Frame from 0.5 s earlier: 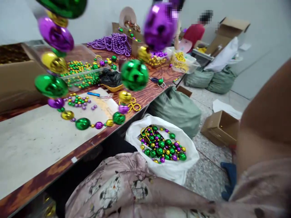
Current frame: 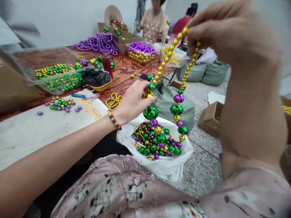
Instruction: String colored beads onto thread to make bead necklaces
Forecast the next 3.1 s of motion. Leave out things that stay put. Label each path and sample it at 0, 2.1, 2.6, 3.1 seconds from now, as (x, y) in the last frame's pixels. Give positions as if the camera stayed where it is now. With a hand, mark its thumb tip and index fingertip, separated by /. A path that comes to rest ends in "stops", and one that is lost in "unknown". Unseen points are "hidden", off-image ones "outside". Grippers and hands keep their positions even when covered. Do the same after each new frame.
white woven sack of necklaces: (156, 145) (161, 132) (162, 140) (166, 130)
left hand: (155, 97)/(155, 88) (127, 107)/(127, 108) (125, 113)/(126, 114) (131, 120)/(133, 111)

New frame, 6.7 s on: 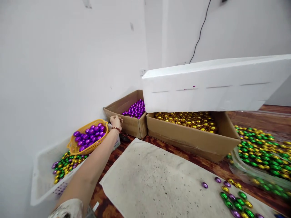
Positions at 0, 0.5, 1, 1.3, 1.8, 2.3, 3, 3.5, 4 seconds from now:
thin white thread: (114, 115) (174, 145) (151, 147) (144, 147) (148, 152) hidden hidden hidden hidden
left hand: (120, 112)/(121, 112) outside/(253, 197) unknown

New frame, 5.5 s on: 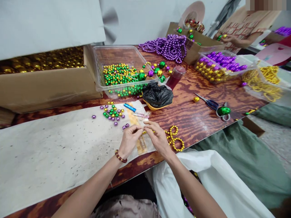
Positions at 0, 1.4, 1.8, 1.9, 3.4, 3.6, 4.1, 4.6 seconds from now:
long gold bead strand: (171, 138) (173, 139) (174, 140) (175, 140) (172, 147) (172, 146) (160, 135) (84, 160)
left hand: (144, 130)/(145, 132) (146, 132)/(144, 136) (147, 135)/(147, 139) (146, 137)/(146, 141) (124, 126)/(129, 127) (124, 127)/(126, 134) (96, 105)/(77, 121) outside
right hand: (147, 128)/(143, 130) (153, 118)/(152, 120) (158, 115)/(159, 119) (159, 115)/(161, 118) (122, 133)/(124, 137) (124, 134)/(124, 135) (154, 128)/(156, 129) (120, 161)/(126, 147)

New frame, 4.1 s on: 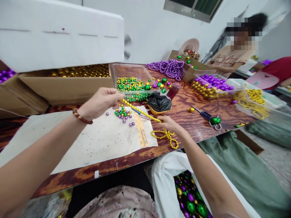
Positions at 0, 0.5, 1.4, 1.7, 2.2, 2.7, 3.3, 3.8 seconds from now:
long gold bead strand: (159, 126) (80, 133) (67, 177) (98, 160) (110, 158) (103, 148) (133, 133) (159, 129)
thin white thread: (16, 113) outside outside (1, 112) (11, 114) (3, 113) hidden hidden
left hand: (125, 96)/(114, 103) (21, 123)/(9, 130) outside outside outside (12, 176)/(8, 184) (124, 140)/(128, 136) (108, 138)/(107, 144)
right hand: (155, 123)/(157, 125) (133, 133)/(135, 129) (99, 172)/(101, 172) (98, 171)/(99, 173) (97, 174)/(99, 174) (113, 150)/(115, 153) (129, 137)/(130, 138) (138, 132)/(139, 132)

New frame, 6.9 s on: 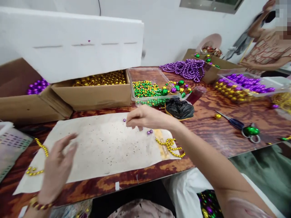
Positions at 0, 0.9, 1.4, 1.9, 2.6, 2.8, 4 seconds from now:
small pink thread snips: hidden (161, 122) (164, 121) (159, 132) (141, 145) (141, 140) (113, 146)
left hand: (89, 141)/(88, 131) (90, 131)/(89, 130) (134, 162)/(133, 156) (132, 155)/(133, 158) (130, 153)/(132, 155) (122, 147)/(123, 150) (90, 147)/(89, 151)
right hand: (128, 125)/(131, 129) (164, 124)/(162, 122) (167, 124)/(165, 120) (159, 136)/(156, 132) (146, 145)/(144, 146) (146, 143)/(143, 140) (118, 145)/(118, 145)

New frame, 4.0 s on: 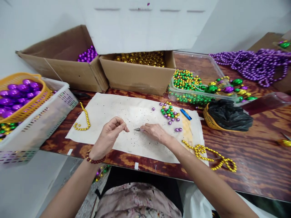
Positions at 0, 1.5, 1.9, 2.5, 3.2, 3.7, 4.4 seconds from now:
thin white thread: (57, 74) (57, 74) (59, 73) (62, 73) (59, 72) (72, 68) hidden
small pink thread snips: (140, 130) (138, 127) (156, 130) (197, 127) (196, 129) (202, 129) (202, 129)
left hand: (126, 124)/(124, 127) (122, 130)/(119, 134) unknown
right hand: (143, 130)/(142, 130) (142, 128)/(139, 128) (159, 133)/(158, 129) (197, 129)/(196, 128) (197, 134)/(193, 130) (161, 129)/(157, 127) (170, 129)/(168, 131)

